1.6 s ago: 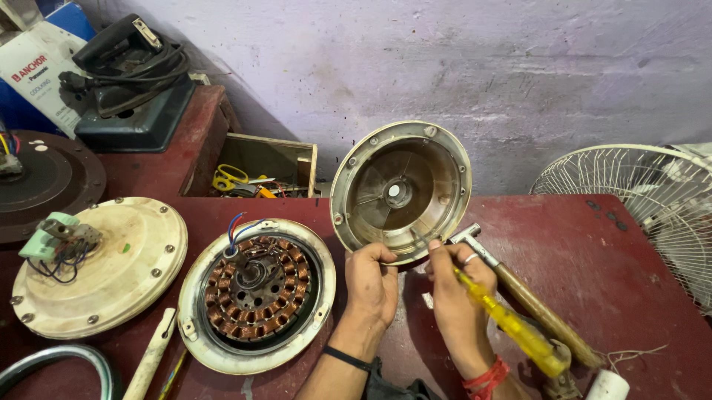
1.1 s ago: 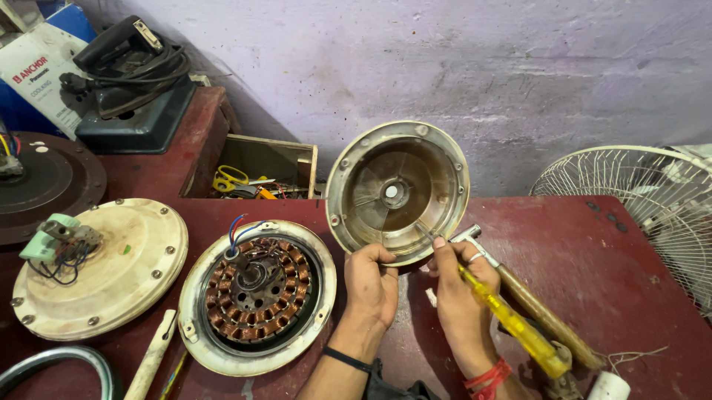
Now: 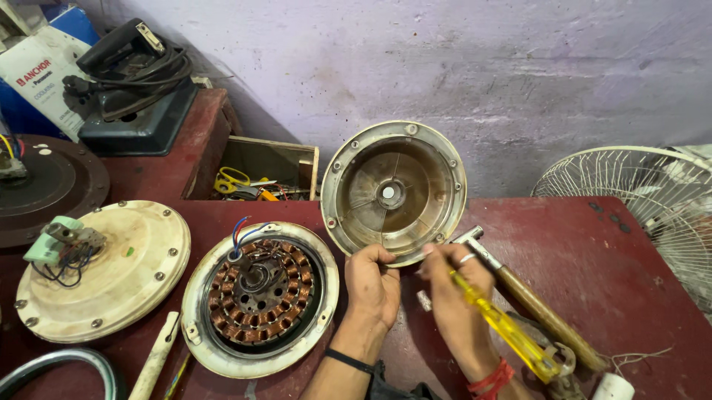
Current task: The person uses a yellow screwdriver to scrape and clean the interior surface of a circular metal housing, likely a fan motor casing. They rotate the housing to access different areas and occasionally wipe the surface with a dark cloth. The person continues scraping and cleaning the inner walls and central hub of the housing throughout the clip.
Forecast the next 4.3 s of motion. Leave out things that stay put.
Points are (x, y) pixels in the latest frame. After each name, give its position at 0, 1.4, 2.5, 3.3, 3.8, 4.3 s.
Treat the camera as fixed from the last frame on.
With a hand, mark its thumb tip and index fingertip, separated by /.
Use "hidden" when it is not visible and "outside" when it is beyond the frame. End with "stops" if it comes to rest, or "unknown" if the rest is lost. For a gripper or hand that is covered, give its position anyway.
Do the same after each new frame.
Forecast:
large yellow screwdriver: (495, 318) (484, 327) (456, 333) (452, 337) (447, 336) (459, 335)
right hand: (431, 249)/(424, 262) (429, 250)/(427, 259) (410, 259)/(414, 261) (409, 262)/(409, 265) (407, 259)/(409, 261) (413, 257)/(413, 266)

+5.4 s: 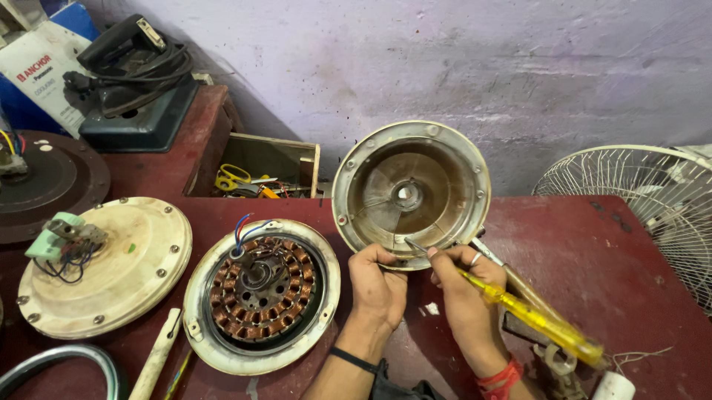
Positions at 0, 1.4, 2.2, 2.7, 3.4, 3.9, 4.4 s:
round metal fan motor housing: (411, 196) (421, 199) (420, 197) (415, 195) (398, 189) stops
large yellow screwdriver: (514, 306) (514, 283) (506, 323) (482, 335) (457, 339) (454, 332) (455, 333)
right hand: (427, 249)/(424, 262) (431, 245)/(427, 256) (423, 258)/(419, 267) (415, 262)/(415, 266) (413, 261)/(412, 262) (408, 257)/(407, 259) (407, 259)/(404, 260)

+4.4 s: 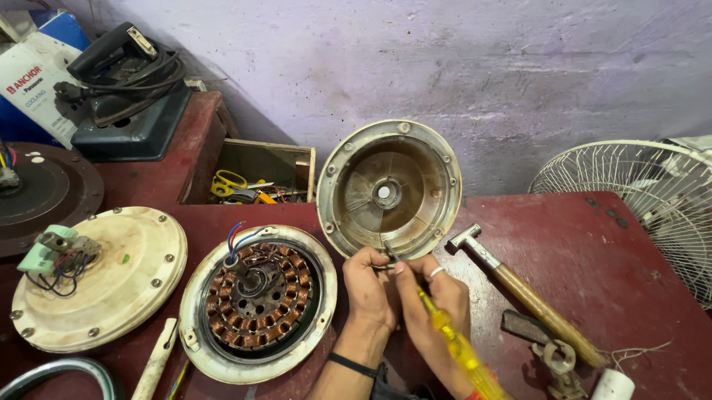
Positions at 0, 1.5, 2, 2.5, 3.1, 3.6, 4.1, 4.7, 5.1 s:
large yellow screwdriver: (449, 337) (468, 336) (466, 335) (459, 335) (456, 335) (459, 333) (459, 335) (463, 315) (470, 317)
left hand: (381, 253)/(385, 255) (380, 255)/(381, 250) (381, 259)/(383, 253) (379, 255)/(381, 252) (379, 257)/(383, 252) (379, 258)/(382, 255) (379, 254)/(381, 250) (380, 240)/(383, 241) (381, 239)/(383, 234)
right hand: (401, 264)/(398, 265) (418, 258)/(414, 268) (419, 259)/(417, 270) (413, 262)/(415, 270) (411, 264)/(411, 270) (417, 264)/(417, 272) (414, 262)/(417, 267) (414, 252)/(415, 258) (420, 256)/(421, 256)

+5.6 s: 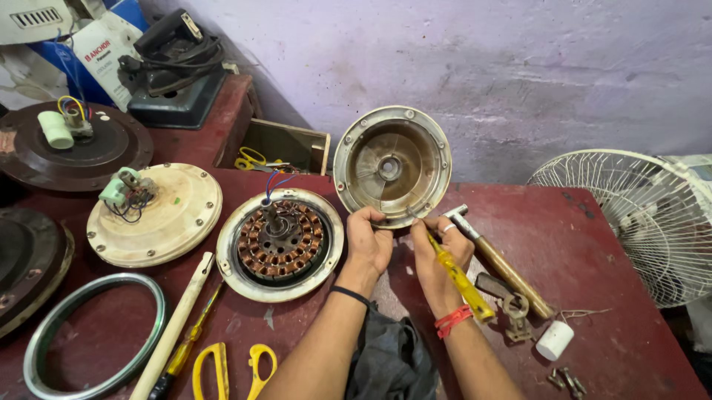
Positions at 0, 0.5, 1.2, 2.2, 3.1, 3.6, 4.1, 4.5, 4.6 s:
large yellow screwdriver: (455, 273) (443, 271) (461, 268) (455, 268) (466, 262) (455, 263) stops
left hand: (377, 215)/(381, 206) (380, 208)/(385, 202) (378, 215)/(382, 207) (375, 207)/(379, 197) (383, 208)/(375, 194) (380, 208)/(369, 196) stops
right hand: (416, 220)/(416, 223) (401, 223)/(402, 228) (422, 216)/(417, 229) (414, 216)/(415, 227) (423, 210)/(418, 220) (414, 214)/(411, 223) (406, 216)/(404, 225) (417, 214)/(414, 223) (416, 212)/(413, 222)

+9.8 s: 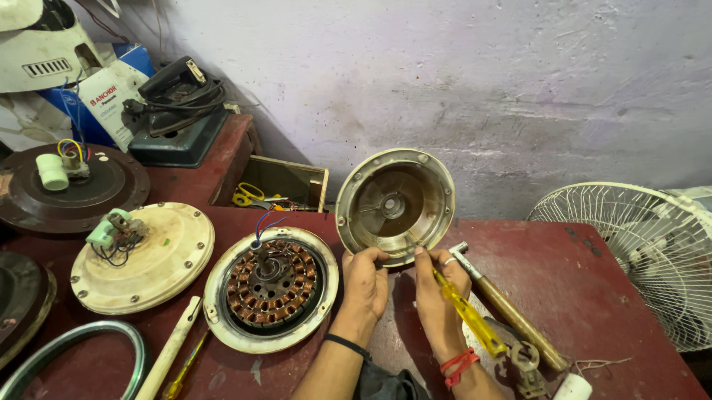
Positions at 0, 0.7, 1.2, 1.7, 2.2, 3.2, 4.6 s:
large yellow screwdriver: (462, 303) (458, 308) (448, 307) stops
left hand: (383, 255)/(371, 237) (383, 251)/(371, 236) (384, 249)/(377, 239) (383, 250)/(380, 248) (385, 249)/(379, 248) (388, 252)/(387, 246) (392, 253)/(390, 244)
right hand: (419, 248)/(414, 261) (412, 252)/(409, 266) (400, 256)/(398, 263) (396, 257)/(392, 266) (398, 255)/(398, 269) (404, 257)/(399, 268) (405, 258)/(400, 272)

